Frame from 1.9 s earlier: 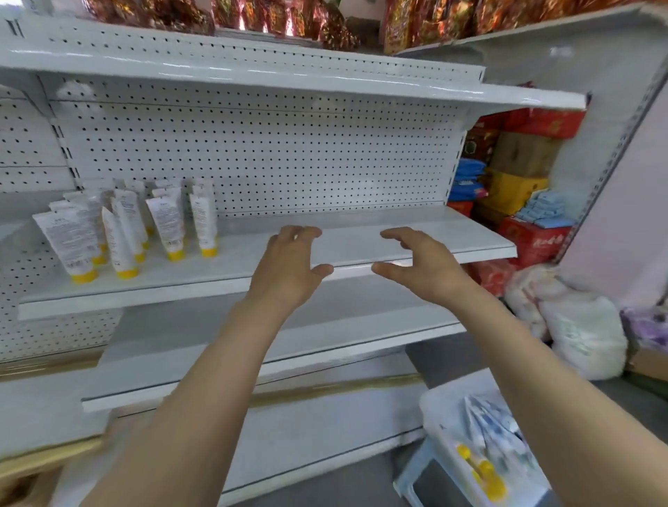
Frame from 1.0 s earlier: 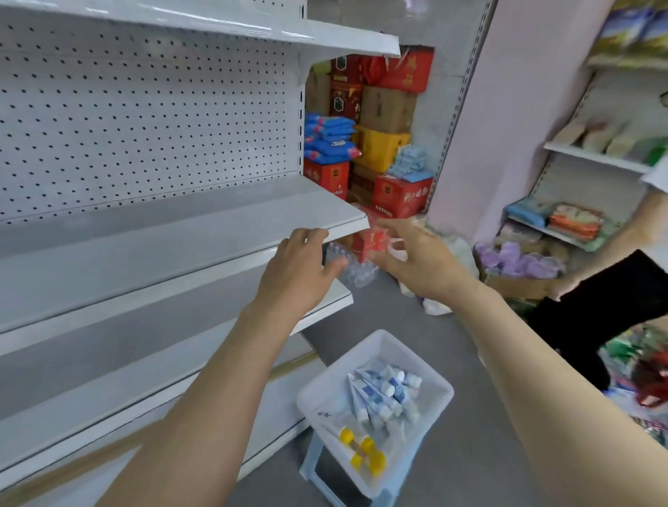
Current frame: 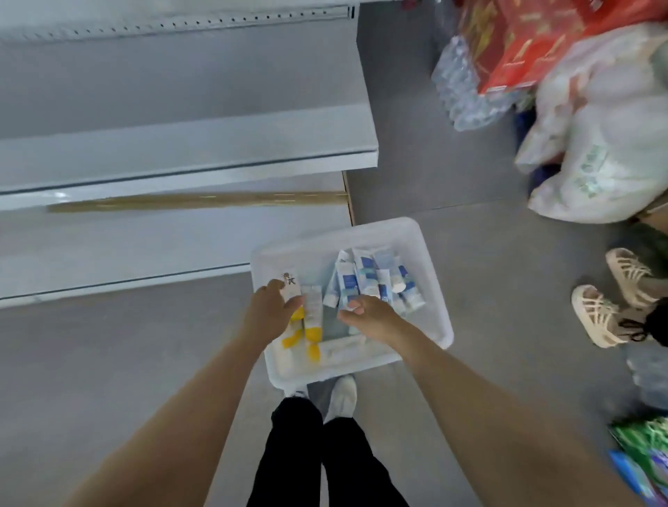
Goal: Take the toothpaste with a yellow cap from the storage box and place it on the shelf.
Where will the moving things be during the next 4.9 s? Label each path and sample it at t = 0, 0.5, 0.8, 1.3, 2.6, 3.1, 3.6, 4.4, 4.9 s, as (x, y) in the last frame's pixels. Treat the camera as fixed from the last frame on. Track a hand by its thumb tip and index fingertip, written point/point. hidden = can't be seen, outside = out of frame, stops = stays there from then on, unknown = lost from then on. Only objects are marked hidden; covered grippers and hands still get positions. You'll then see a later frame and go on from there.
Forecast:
white toothpaste tube with yellow cap: (292, 293) (292, 293) (292, 281) (300, 302) outside hidden hidden outside outside
white toothpaste tube with yellow cap: (313, 313) (313, 313) (312, 309) (333, 318) outside hidden outside outside outside
left hand: (300, 298)/(281, 287) (303, 296)/(284, 287) (311, 297)/(285, 289) (317, 298)/(306, 308) outside unknown
right hand: (338, 311)/(349, 307) (308, 317)/(315, 320) (303, 323)/(311, 320) (327, 326)/(331, 328) outside outside outside outside outside

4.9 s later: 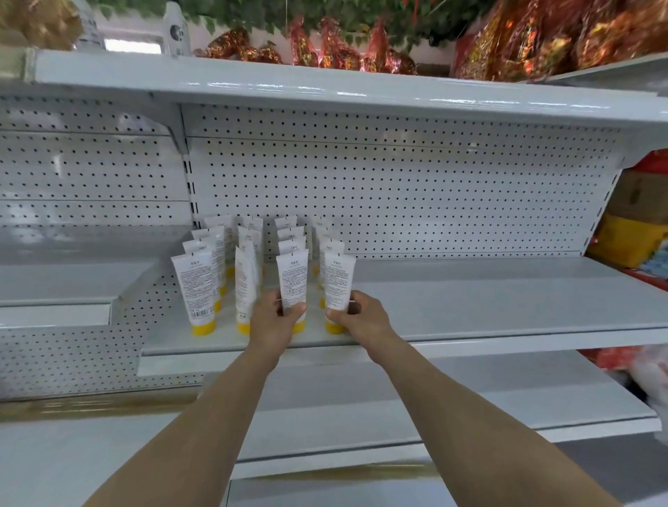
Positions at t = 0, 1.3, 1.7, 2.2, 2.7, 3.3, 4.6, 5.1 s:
left hand: (304, 304)/(295, 288) (304, 301)/(293, 292) (313, 314)/(277, 300) (478, 322)/(440, 278) outside outside outside outside
right hand: (326, 312)/(334, 295) (325, 311)/(333, 298) (347, 315)/(366, 299) (544, 334)/(542, 291) outside outside outside outside

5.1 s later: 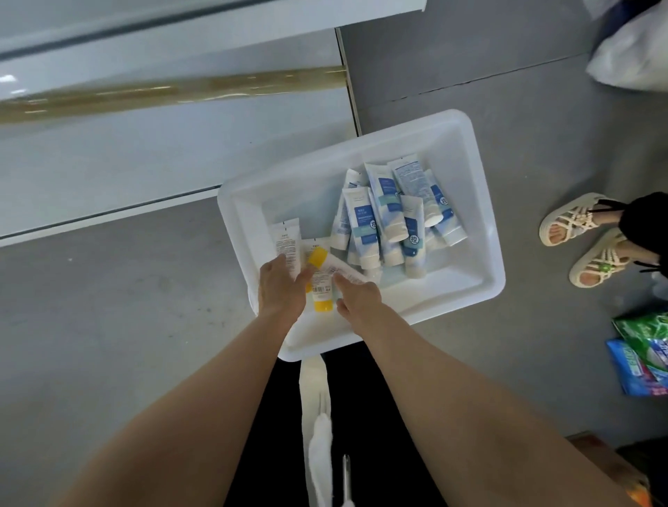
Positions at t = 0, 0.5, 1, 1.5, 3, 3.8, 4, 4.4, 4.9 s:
white toothpaste tube with yellow cap: (289, 249) (291, 247) (306, 262) (314, 267) hidden hidden hidden hidden hidden
white toothpaste tube with yellow cap: (339, 268) (337, 261) (367, 278) (386, 275) hidden hidden hidden hidden hidden
left hand: (307, 265)/(281, 254) (300, 264)/(282, 261) (314, 276)/(292, 278) (326, 267)/(319, 275) unknown
right hand: (335, 275)/(344, 287) (325, 252)/(322, 262) (344, 267)/(343, 280) (361, 261)/(366, 271) unknown

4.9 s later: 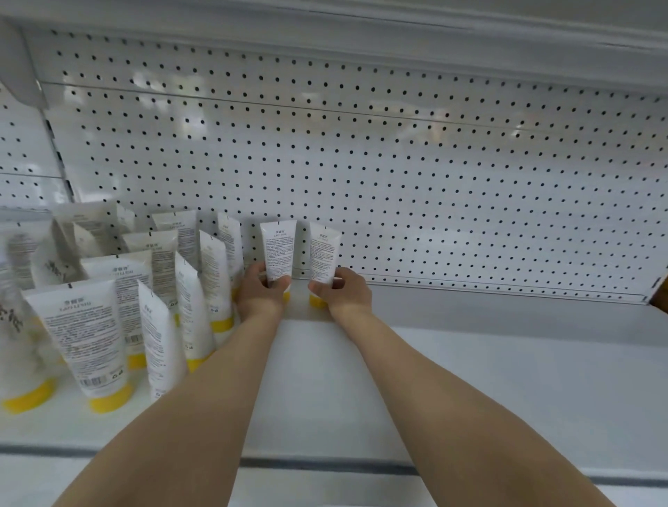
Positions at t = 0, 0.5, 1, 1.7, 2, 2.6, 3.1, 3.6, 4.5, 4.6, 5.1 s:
left hand: (286, 276)/(273, 266) (283, 274)/(272, 264) (282, 274)/(269, 262) (286, 276)/(266, 267) (308, 284)/(269, 271) (437, 287)/(412, 231) outside unknown
right hand: (311, 281)/(321, 276) (308, 279)/(318, 272) (307, 280)/(318, 273) (309, 284)/(325, 273) (338, 279)/(360, 263) (516, 295)/(520, 247) outside unknown

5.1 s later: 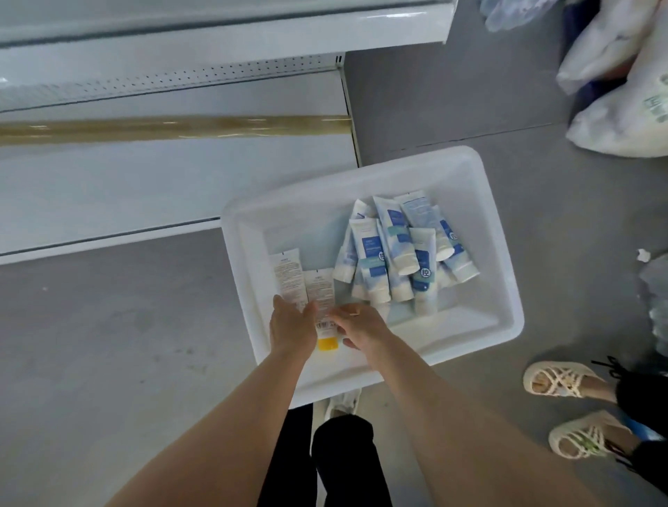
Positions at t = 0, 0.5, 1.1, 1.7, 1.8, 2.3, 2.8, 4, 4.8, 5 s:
white toothpaste tube with yellow cap: (290, 280) (304, 290) (212, 259) hidden hidden hidden hidden hidden hidden hidden
white toothpaste tube with yellow cap: (323, 305) (339, 311) (327, 279) hidden hidden hidden hidden hidden hidden hidden
left hand: (310, 302)/(288, 301) (318, 287)/(298, 304) (218, 262)/(234, 263) unknown
right hand: (325, 310)/(329, 314) (330, 307)/(335, 310) (321, 276)/(313, 270) unknown

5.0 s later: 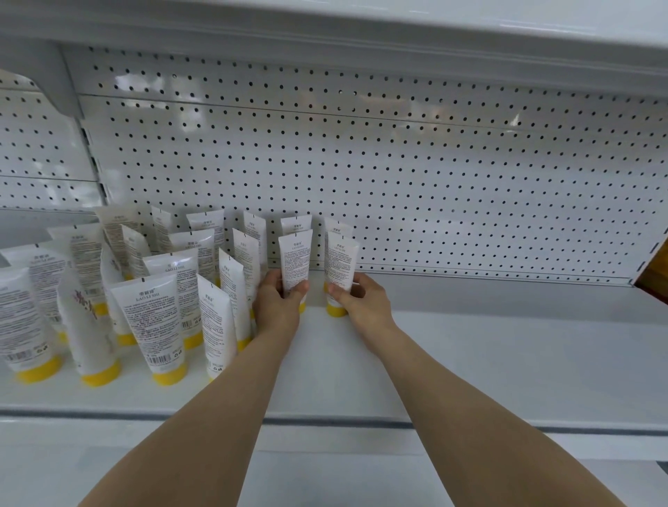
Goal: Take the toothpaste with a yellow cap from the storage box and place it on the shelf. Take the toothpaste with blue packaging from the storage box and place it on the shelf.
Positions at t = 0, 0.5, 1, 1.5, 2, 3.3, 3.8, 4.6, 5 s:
left hand: (306, 281)/(296, 271) (307, 282)/(296, 272) (324, 297)/(284, 287) (451, 361)/(409, 299) outside outside outside outside outside
right hand: (328, 285)/(338, 275) (327, 287)/(336, 277) (371, 296)/(384, 271) (540, 361)/(539, 294) outside outside outside outside outside

